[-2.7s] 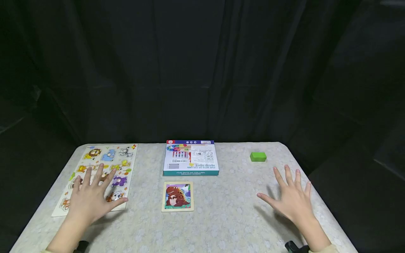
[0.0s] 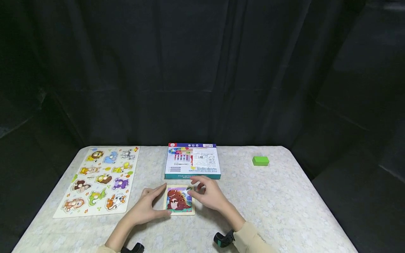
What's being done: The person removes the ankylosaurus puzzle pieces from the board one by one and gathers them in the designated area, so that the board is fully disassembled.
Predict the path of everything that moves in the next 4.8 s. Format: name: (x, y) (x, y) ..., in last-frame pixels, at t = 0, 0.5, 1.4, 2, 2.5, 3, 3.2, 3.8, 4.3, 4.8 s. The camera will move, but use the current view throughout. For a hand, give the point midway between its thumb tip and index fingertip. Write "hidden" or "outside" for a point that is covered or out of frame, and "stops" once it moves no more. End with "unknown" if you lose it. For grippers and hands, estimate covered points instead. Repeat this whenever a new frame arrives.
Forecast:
pink and brown puzzle piece with dinosaur head: (172, 191) (172, 191) (172, 191) (172, 192) (172, 191) (171, 191) (173, 190) (173, 191) (173, 190) (180, 187)
right hand: (197, 182) (186, 183) (179, 188) (180, 189) (180, 189) (180, 189) (181, 188) (180, 188) (180, 186) (188, 181)

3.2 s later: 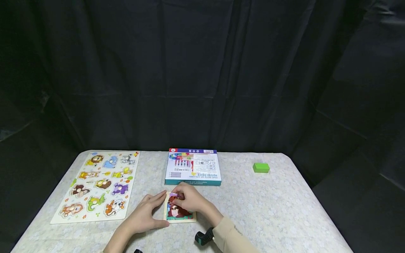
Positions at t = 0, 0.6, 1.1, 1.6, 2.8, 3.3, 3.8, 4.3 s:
pink and brown puzzle piece with dinosaur head: (173, 196) (173, 197) (173, 196) (180, 192) (208, 196) stops
right hand: (181, 194) (180, 193) (180, 191) (188, 186) (216, 191) (216, 193) (216, 192) (210, 185)

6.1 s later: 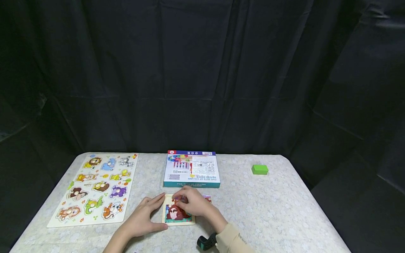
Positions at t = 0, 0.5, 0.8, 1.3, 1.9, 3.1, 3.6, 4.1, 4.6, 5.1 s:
pink and brown puzzle piece with dinosaur back: (178, 200) (178, 200) (178, 199) (178, 199) (178, 199) (179, 199) (178, 198) (177, 195) (188, 192) (212, 185)
right hand: (183, 197) (183, 198) (183, 198) (183, 196) (185, 196) (186, 196) (187, 194) (186, 191) (197, 189) (219, 183)

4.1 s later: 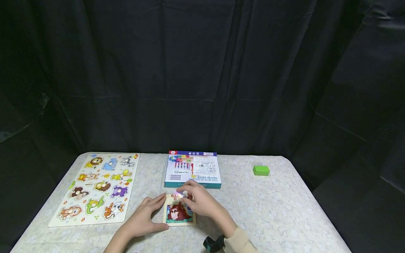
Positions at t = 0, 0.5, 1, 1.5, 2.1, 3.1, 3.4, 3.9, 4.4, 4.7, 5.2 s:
pink and brown puzzle piece with dinosaur back: (178, 195) (189, 192) (214, 185) (224, 186) (226, 189) (223, 199) stops
right hand: (187, 191) (198, 189) (220, 184) (231, 184) (233, 186) (230, 196) stops

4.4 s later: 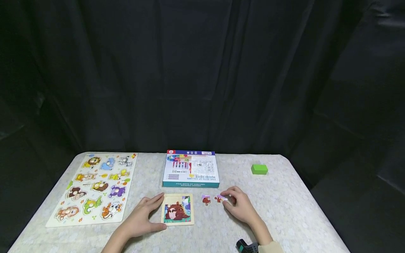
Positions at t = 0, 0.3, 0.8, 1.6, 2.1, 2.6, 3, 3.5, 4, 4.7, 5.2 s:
right hand: (228, 195) (228, 195) (229, 194) (227, 187) (218, 182) (206, 182) (199, 189) (193, 198) (192, 200) stops

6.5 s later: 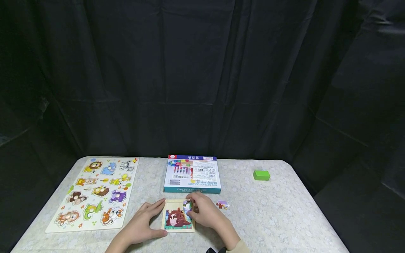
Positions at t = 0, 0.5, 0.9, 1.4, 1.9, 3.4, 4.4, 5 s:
lilac and green puzzle piece: (187, 206) (187, 206) (188, 205) (188, 206) (191, 197) (244, 189) (234, 201) (234, 203)
right hand: (195, 203) (194, 203) (195, 202) (195, 201) (199, 192) (248, 185) (241, 196) (241, 198)

